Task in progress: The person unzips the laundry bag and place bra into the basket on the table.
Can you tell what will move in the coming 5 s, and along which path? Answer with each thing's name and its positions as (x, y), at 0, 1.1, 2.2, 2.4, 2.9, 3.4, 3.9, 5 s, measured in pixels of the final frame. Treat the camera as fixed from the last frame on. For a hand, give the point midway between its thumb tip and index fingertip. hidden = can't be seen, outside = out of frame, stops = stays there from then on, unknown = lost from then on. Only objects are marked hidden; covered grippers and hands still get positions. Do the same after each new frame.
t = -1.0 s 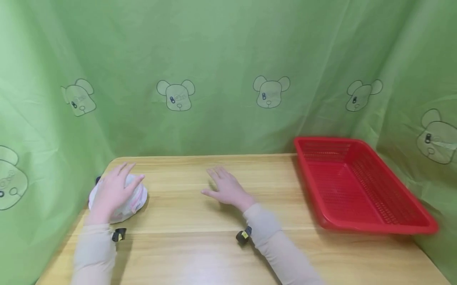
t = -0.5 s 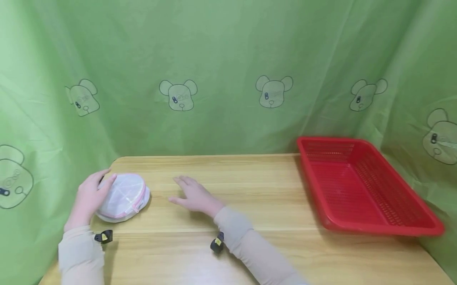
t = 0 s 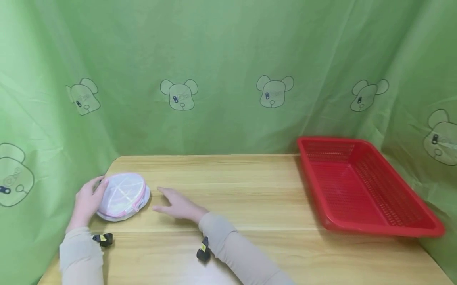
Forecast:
round white mesh laundry bag with pink zipper: (123, 196) (127, 195) (152, 191) (158, 191) (173, 192) (191, 193) (207, 193) (220, 194)
left hand: (118, 176) (123, 180) (152, 176) (158, 176) (172, 177) (189, 179) (204, 181) (213, 181)
right hand: (168, 195) (161, 202) (182, 196) (188, 195) (204, 198) (222, 198) (238, 198) (253, 197)

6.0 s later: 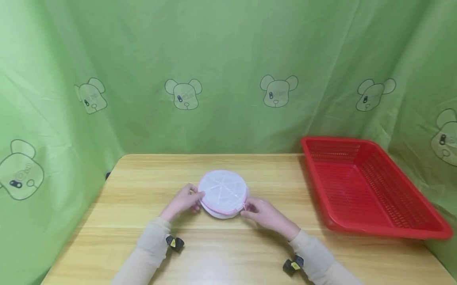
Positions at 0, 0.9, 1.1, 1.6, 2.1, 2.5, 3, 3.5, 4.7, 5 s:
left hand: (214, 193) (214, 195) (213, 195) (212, 199) (212, 200) (213, 201) (213, 202) (214, 195) (220, 203) (222, 204)
right hand: (254, 212) (254, 211) (254, 211) (256, 208) (257, 206) (258, 203) (262, 200) (259, 204) (253, 212) (252, 213)

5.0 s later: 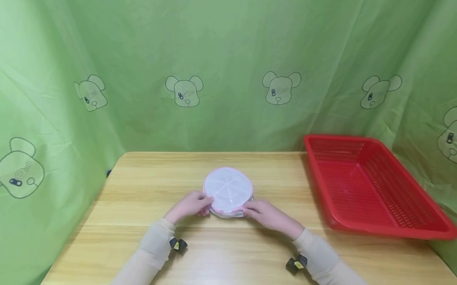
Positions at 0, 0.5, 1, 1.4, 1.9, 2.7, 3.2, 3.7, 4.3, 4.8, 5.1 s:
right hand: (253, 212) (252, 213) (253, 213) (253, 212) (254, 210) (260, 206) (264, 204) (263, 205) (259, 209) (256, 212) (255, 213)

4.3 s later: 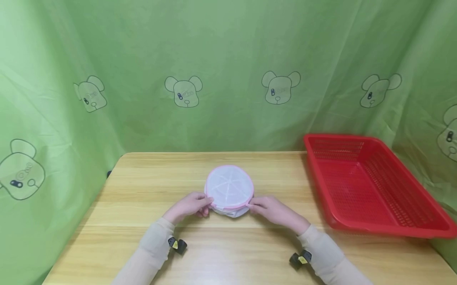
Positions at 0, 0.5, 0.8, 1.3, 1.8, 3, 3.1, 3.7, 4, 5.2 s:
right hand: (259, 208) (256, 212) (255, 213) (253, 214) (253, 214) (260, 209) (260, 208) (265, 203) (266, 199) (259, 211)

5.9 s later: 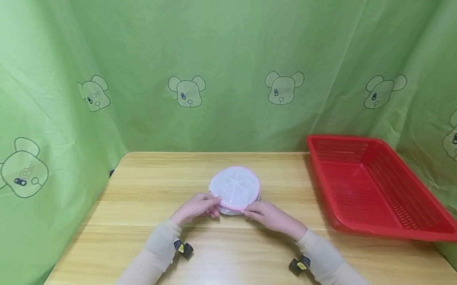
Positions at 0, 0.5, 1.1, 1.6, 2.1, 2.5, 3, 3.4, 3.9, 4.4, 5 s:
right hand: (256, 215) (254, 216) (254, 216) (257, 214) (260, 212) (263, 210) (266, 207) (267, 206) (269, 206) (266, 208) (263, 211)

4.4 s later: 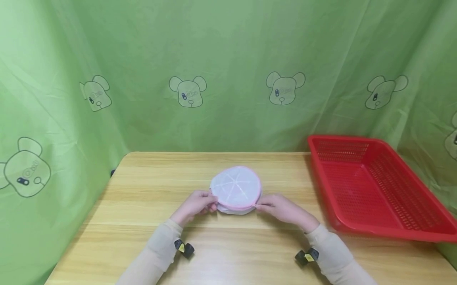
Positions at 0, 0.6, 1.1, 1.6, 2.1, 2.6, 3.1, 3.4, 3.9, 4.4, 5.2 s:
right hand: (267, 208) (264, 212) (259, 213) (255, 214) (255, 215) (256, 215) (261, 213) (262, 213) (265, 211) (267, 207) (269, 207)

